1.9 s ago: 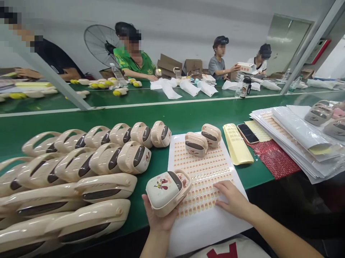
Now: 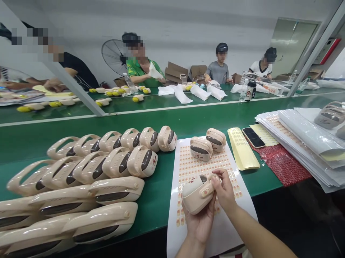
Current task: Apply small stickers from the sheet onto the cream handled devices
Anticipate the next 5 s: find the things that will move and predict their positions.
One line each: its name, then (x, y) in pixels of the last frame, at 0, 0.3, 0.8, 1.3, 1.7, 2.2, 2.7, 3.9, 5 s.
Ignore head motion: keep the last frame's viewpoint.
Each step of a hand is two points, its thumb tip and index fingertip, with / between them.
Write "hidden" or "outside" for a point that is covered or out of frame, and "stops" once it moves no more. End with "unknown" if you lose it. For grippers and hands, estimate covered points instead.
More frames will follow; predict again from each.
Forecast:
cream handled device: (198, 194) (190, 196) (194, 203) (203, 214) (203, 214) (202, 213) (201, 213) (192, 214) (162, 165)
left hand: (185, 193)/(199, 181) (174, 196)/(186, 183) (195, 228)/(180, 186) (201, 233)/(198, 194) (204, 235)/(200, 194) (205, 229)/(201, 195) (205, 228)/(199, 196) unknown
right hand: (213, 178)/(213, 172) (218, 206)/(215, 195) (221, 195)/(224, 198) (204, 203)/(210, 207) (205, 204)/(211, 208) (205, 211)/(207, 201) (203, 204)/(204, 195) (193, 181)/(186, 186) (158, 151)/(155, 153)

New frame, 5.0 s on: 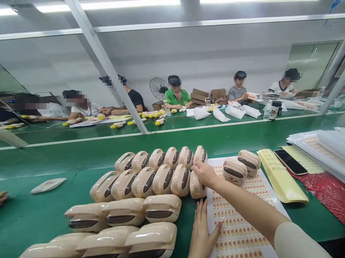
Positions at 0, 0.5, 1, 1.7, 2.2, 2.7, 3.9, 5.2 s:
cream handled device: (234, 171) (235, 172) (224, 206) (231, 206) (235, 204) (245, 202) (222, 210) (229, 219)
left hand: (215, 220)/(206, 200) (211, 212)/(197, 198) (216, 219)/(218, 198) (215, 204)/(222, 190) (224, 195)/(229, 188) (238, 190)/(237, 187) (212, 209)/(211, 192) (216, 225)/(226, 207)
right hand: (195, 170)/(192, 171) (225, 161)/(218, 155) (237, 183)/(226, 178) (282, 165)/(283, 168) (287, 164)/(286, 168) (252, 200)/(254, 202) (280, 162)/(282, 166) (259, 223)/(260, 229)

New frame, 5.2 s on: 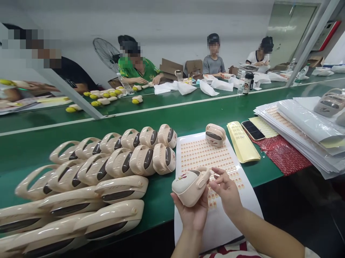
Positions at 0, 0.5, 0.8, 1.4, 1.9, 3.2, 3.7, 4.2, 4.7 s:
cream handled device: (190, 186) (194, 187) (193, 187) (190, 189) (187, 189) (208, 199) (211, 203) (199, 201) (153, 200)
left hand: (175, 194)/(186, 177) (178, 192)/(194, 178) (179, 192)/(196, 172) (172, 196)/(191, 178) (188, 204)/(179, 180) (211, 213)/(202, 183) (211, 217)/(204, 191) (200, 223)/(197, 187) (152, 197)/(154, 201)
right hand: (211, 184)/(214, 188) (206, 180)/(207, 187) (206, 182)/(208, 186) (215, 188)/(212, 179) (217, 197)/(218, 202) (212, 200)/(208, 187) (208, 182)/(204, 173) (204, 180)/(199, 183) (218, 130)/(218, 128)

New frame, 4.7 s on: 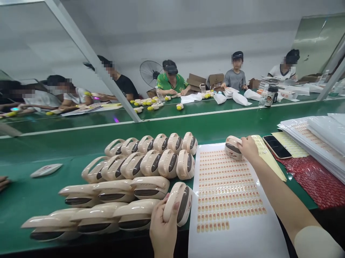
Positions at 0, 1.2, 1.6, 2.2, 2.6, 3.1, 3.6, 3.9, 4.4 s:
cream handled device: (178, 204) hidden hidden (176, 195) stops
cream handled device: (235, 148) hidden hidden hidden (222, 170) (221, 170) (220, 169) (220, 169) (212, 163)
right hand: (238, 142)/(238, 140) (263, 152)/(263, 152) (263, 155)/(262, 155) (250, 155)/(252, 160) (225, 169)/(227, 170) (226, 167)/(227, 172) (234, 165)/(232, 169) (262, 148)/(262, 151) (233, 207)/(229, 200)

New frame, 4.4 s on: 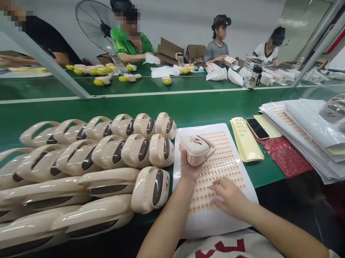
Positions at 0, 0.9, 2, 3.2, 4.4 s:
cream handled device: (196, 148) (196, 183) (194, 184) (195, 187) (213, 211)
left hand: (184, 146)/(192, 139) (157, 209)/(196, 167) (171, 191)/(191, 166) (177, 190)/(194, 167) (213, 226)/(211, 198)

